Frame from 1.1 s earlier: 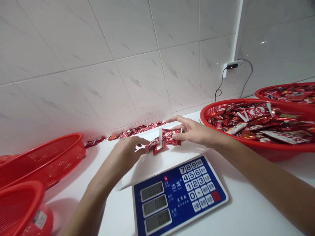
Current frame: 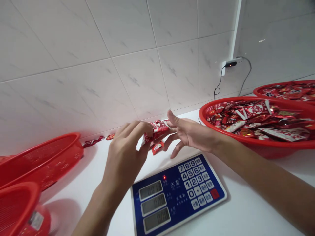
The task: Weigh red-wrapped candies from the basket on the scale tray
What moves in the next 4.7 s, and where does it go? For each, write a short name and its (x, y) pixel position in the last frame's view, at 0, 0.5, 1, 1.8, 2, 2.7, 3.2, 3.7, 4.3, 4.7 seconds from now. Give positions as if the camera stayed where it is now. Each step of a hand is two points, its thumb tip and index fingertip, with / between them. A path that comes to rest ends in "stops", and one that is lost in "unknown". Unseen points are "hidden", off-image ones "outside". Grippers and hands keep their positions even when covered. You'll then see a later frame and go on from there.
red candy with round emblem and white ends: (157, 132) (159, 141) (154, 139) (159, 137) (159, 139) (160, 137) (160, 139) (160, 139) (160, 139) hidden
gold-edged red candy: hidden hidden hidden hidden hidden hidden hidden hidden (162, 118) (152, 141)
long red and white candy packet: hidden hidden hidden hidden hidden hidden hidden hidden (171, 123) (168, 134)
left hand: (150, 134)/(152, 139) (160, 145)/(153, 144) (161, 144)/(156, 142) (156, 141)/(155, 148) (156, 144)/(156, 149) (157, 141)/(154, 150) (140, 132)/(139, 140) (141, 133)/(140, 140) (145, 129)/(149, 130) (157, 145)/(155, 149)
right hand: (162, 117)/(158, 141) (164, 143)/(165, 142) (158, 143)/(161, 141) (163, 139)/(166, 132) (166, 140)/(168, 134) (165, 138)/(167, 133) (221, 124)/(213, 120) unknown

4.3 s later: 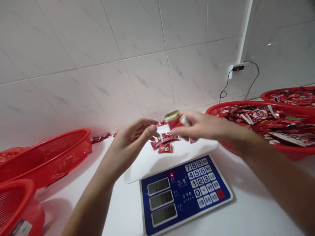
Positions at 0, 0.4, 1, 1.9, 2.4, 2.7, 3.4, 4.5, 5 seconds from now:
gold-edged red candy: (173, 117) (162, 138) (167, 134) (180, 145) stops
long red and white candy packet: (181, 123) (177, 132) (182, 123) (174, 131) (169, 130) (168, 134) (164, 135) (161, 145) (161, 145)
left hand: (158, 126)/(160, 128) (167, 142)/(164, 146) (162, 135)/(167, 137) (166, 139)/(161, 143) (164, 135)/(158, 131) (164, 135)/(160, 146) (158, 128)/(156, 147) (142, 118)/(144, 125) (152, 122)/(154, 119)
right hand: (173, 133)/(174, 129) (166, 148)/(170, 145) (170, 136)/(170, 133) (171, 134)/(175, 133) (168, 128)/(168, 126) (170, 134)/(168, 128) (171, 131)/(171, 133) (236, 131)/(230, 127) (188, 107)/(189, 102)

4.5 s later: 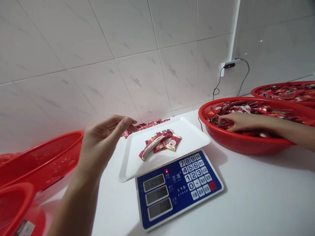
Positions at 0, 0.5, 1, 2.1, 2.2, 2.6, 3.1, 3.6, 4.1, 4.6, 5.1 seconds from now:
tiny dark red candy: hidden (184, 109) (152, 130) (143, 125) (143, 125) (138, 128) (140, 136) (142, 146) (142, 146) hidden hidden
maroon candy packet with white label: hidden (186, 92) (165, 110) (163, 115) (163, 115) (163, 116) (160, 129) (150, 128) (143, 126) (151, 127) (151, 130)
left hand: (133, 119)/(136, 125) (142, 122)/(145, 120) (150, 128)/(148, 125) (147, 126)/(144, 122) (149, 128)/(144, 123) (149, 128)/(144, 127) (157, 130)/(155, 127) (149, 128)/(146, 130) (149, 128)/(147, 128) (157, 135)/(151, 124) (154, 131)/(149, 136)
right hand: (227, 127)/(221, 124) (177, 106)/(179, 101) (158, 119)/(164, 118) (157, 125)/(161, 125) (158, 126)/(160, 125) (158, 125)/(160, 125) (153, 143)/(151, 139) (156, 129)/(159, 128) (149, 130)/(155, 131) (153, 130)/(157, 127) (156, 129)/(160, 128)

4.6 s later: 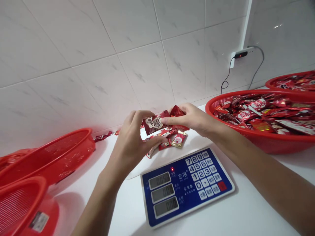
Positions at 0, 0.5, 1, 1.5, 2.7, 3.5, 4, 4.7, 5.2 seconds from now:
maroon candy packet with white label: (155, 123) (156, 126) (156, 132) (156, 139) (172, 134) hidden hidden hidden hidden
small bright red candy with yellow lettering: (176, 112) (177, 114) (168, 117) (156, 125) (210, 68) (193, 92) (183, 102) (166, 116) (165, 140)
red candy with gold pattern: hidden hidden hidden hidden (233, 66) (212, 88) (201, 95) (183, 107) (172, 123)
left hand: (162, 131)/(155, 119) (159, 127)/(154, 132) (165, 130)/(162, 122) (161, 129)/(153, 132) (175, 137)/(175, 132) unknown
right hand: (158, 126)/(162, 123) (161, 125)/(165, 124) (151, 121)/(159, 128) (152, 127)/(160, 130) (210, 62)/(217, 73) (192, 89)/(197, 96) unknown

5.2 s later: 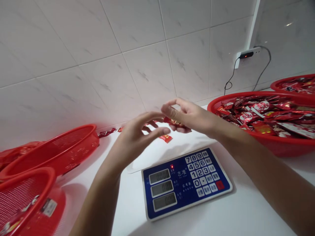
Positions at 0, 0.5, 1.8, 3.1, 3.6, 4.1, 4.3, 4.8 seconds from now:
red candy with gold pattern: (173, 122) (159, 117) (164, 123) (169, 146) (170, 137) stops
shiny red candy: hidden hidden hidden hidden hidden (256, 69) (192, 92) (154, 127)
dark red candy with white characters: hidden hidden hidden hidden hidden (252, 87) (202, 118) (181, 140)
red and white patterned candy: hidden hidden hidden hidden hidden (269, 69) (206, 93) (175, 121)
left hand: (170, 127)/(168, 121) (167, 120)/(161, 123) (168, 119)/(169, 123) (167, 145)/(172, 150) (159, 127)/(162, 130) (154, 120)/(156, 123) (171, 119)/(168, 112) (161, 128)/(161, 131)
right hand: (157, 111)/(162, 111) (157, 125)/(162, 129) (161, 116)/(163, 109) unknown

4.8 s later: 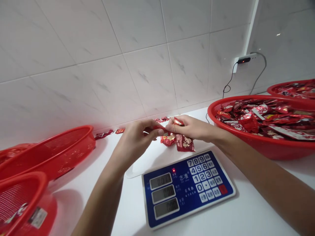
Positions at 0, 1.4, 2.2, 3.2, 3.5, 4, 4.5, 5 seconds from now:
shiny red candy: (157, 128) (160, 125) (160, 146) stops
dark red candy with white characters: (185, 142) (185, 133) (168, 130) (168, 128) (166, 127) (158, 123) (161, 130) (165, 138)
red and white patterned candy: (178, 122) (185, 117) hidden (186, 121) (185, 121) (186, 119) (172, 118) (167, 123)
left hand: (164, 129)/(163, 133) (164, 127)/(159, 138) (167, 133)/(163, 140) (156, 116)/(160, 113) (173, 130)/(167, 135) (162, 124)/(158, 131) (176, 126)/(174, 129) (170, 128)/(166, 136)
right hand: (160, 131)/(168, 134) (169, 121)/(173, 123) (167, 126)/(174, 134) (169, 132)/(179, 134) (168, 133)/(176, 134) (181, 116)/(181, 118) (159, 115)/(166, 117) (162, 122)/(175, 129)

